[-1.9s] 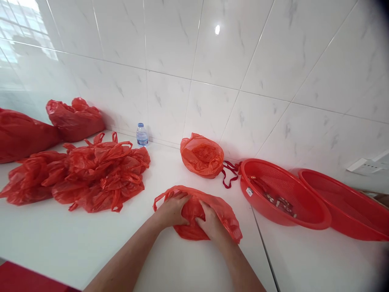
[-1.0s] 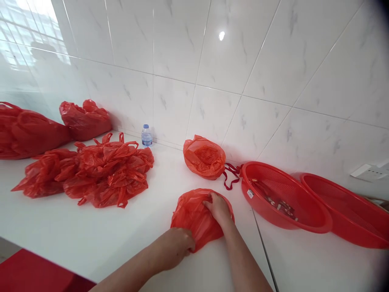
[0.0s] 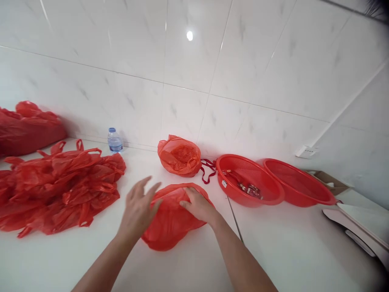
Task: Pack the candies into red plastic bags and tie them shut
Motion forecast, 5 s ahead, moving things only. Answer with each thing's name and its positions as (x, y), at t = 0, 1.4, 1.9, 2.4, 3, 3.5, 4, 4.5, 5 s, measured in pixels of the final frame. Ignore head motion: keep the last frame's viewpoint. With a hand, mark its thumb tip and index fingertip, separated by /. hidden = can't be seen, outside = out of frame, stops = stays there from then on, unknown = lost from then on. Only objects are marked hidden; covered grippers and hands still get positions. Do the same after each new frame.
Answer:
red plastic bag: (172, 216) (183, 200) (189, 202) (187, 201) (187, 198) (187, 198) (186, 198) (181, 201) (186, 198)
red plastic colander basket: (248, 181) hidden (260, 216) stops
handful of wrapped candies: (251, 191) hidden hidden (257, 214) (184, 197) stops
few wrapped candies: (234, 178) (234, 178) (234, 178) (234, 178) (234, 178) (241, 197) (248, 194) (192, 202) (188, 202)
left hand: (159, 198)/(162, 186) (160, 190)/(160, 184) (164, 193)/(167, 186) (161, 191)/(164, 184) stops

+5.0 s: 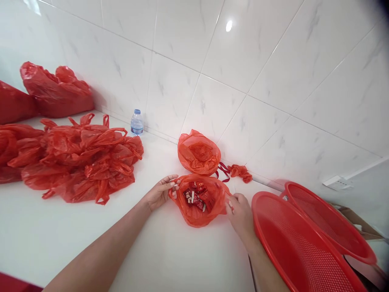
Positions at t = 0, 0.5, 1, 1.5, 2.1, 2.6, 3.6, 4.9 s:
red plastic bag: (199, 200) (198, 199) (197, 201) (210, 195) (210, 218) (201, 215) (194, 212) (195, 216)
handful of wrapped candies: (194, 197) (194, 197) (194, 197) (199, 188) hidden hidden hidden hidden
left hand: (175, 185)/(177, 177) (173, 182)/(173, 173) (175, 192)/(173, 178) (183, 167)/(180, 162) (188, 174)/(182, 150) (202, 202)/(201, 187) unknown
right hand: (229, 203)/(225, 198) (224, 206)/(225, 203) (219, 211)/(219, 208) (246, 200)/(245, 198) (267, 212)/(268, 195) (218, 202)/(218, 185) (204, 194)/(197, 187) (203, 196)/(198, 188)

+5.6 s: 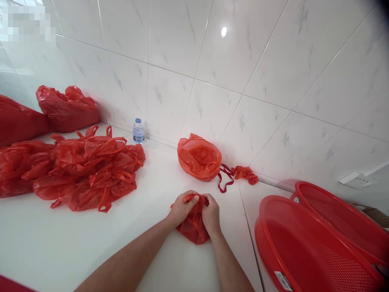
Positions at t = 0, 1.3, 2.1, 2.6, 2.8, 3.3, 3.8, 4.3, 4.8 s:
red plastic bag: (194, 221) (196, 215) (209, 215) (213, 218) (198, 207) (100, 138) (95, 149) (93, 146) (93, 146)
left hand: (198, 196)/(201, 198) (191, 196)/(199, 191) (210, 228)/(212, 230) (202, 223)/(208, 209) (182, 202)/(191, 197) (93, 138)/(81, 125) (107, 158)/(91, 143) (189, 161)/(193, 155) (211, 160)/(211, 161)
right hand: (201, 200)/(199, 200) (211, 196)/(206, 192) (223, 198)/(220, 196) (223, 195)/(222, 195) (222, 195)/(220, 197) (220, 194)/(219, 196) stops

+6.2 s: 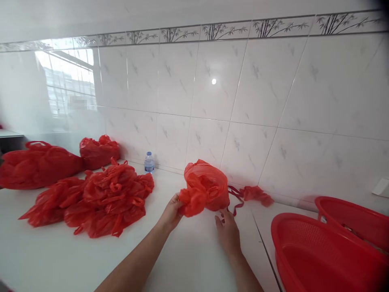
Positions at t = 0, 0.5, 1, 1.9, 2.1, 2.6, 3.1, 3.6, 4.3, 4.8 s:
red plastic bag: (193, 201) (200, 229) (209, 220) (206, 223) (200, 220) (212, 231) (204, 225) (205, 237) (207, 257) (199, 259)
left hand: (187, 201)/(187, 194) (200, 246)/(203, 240) (180, 222)/(188, 222) (183, 213)/(181, 216) (183, 214)/(178, 208) (191, 221)/(190, 221) (174, 203)/(174, 201) unknown
right hand: (217, 216)/(217, 210) (204, 233)/(206, 228) (232, 223)/(235, 222) (231, 226)/(231, 220) (234, 226)/(237, 219) (195, 232)/(191, 224) (217, 229)/(221, 222) unknown

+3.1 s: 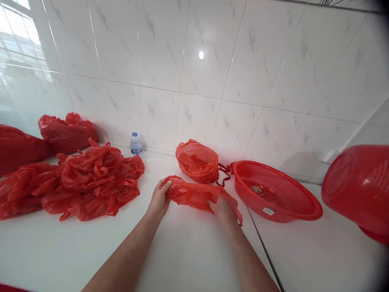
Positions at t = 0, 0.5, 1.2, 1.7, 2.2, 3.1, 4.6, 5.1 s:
red plastic bag: (199, 196) (201, 206) (203, 220) (196, 224) (197, 219) (198, 214) stops
red plastic colander basket: (275, 192) (275, 192) (275, 192) (275, 192) (275, 192) (272, 189) (299, 238) (299, 238)

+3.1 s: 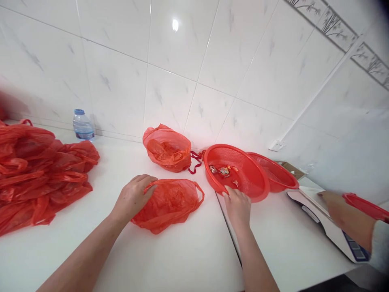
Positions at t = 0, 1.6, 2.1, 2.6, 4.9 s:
red plastic colander basket: (236, 173) (257, 210) stops
handful of wrapped candies: (222, 171) hidden hidden (213, 182) (165, 201)
left hand: (154, 186)/(157, 182) (138, 178)/(136, 182) (145, 187)/(141, 187) (146, 189)/(144, 194) (145, 188)/(143, 192)

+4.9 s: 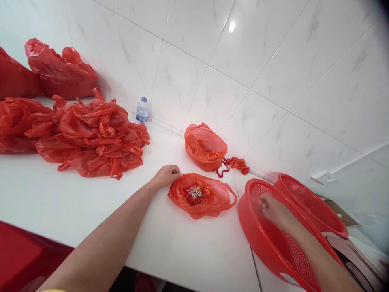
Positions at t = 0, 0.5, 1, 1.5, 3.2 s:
few wrapped candies: (264, 204) (207, 191) (205, 198) stops
right hand: (264, 206)/(265, 206) (215, 195)/(214, 179) (233, 229)/(239, 237) (252, 209)/(251, 201) unknown

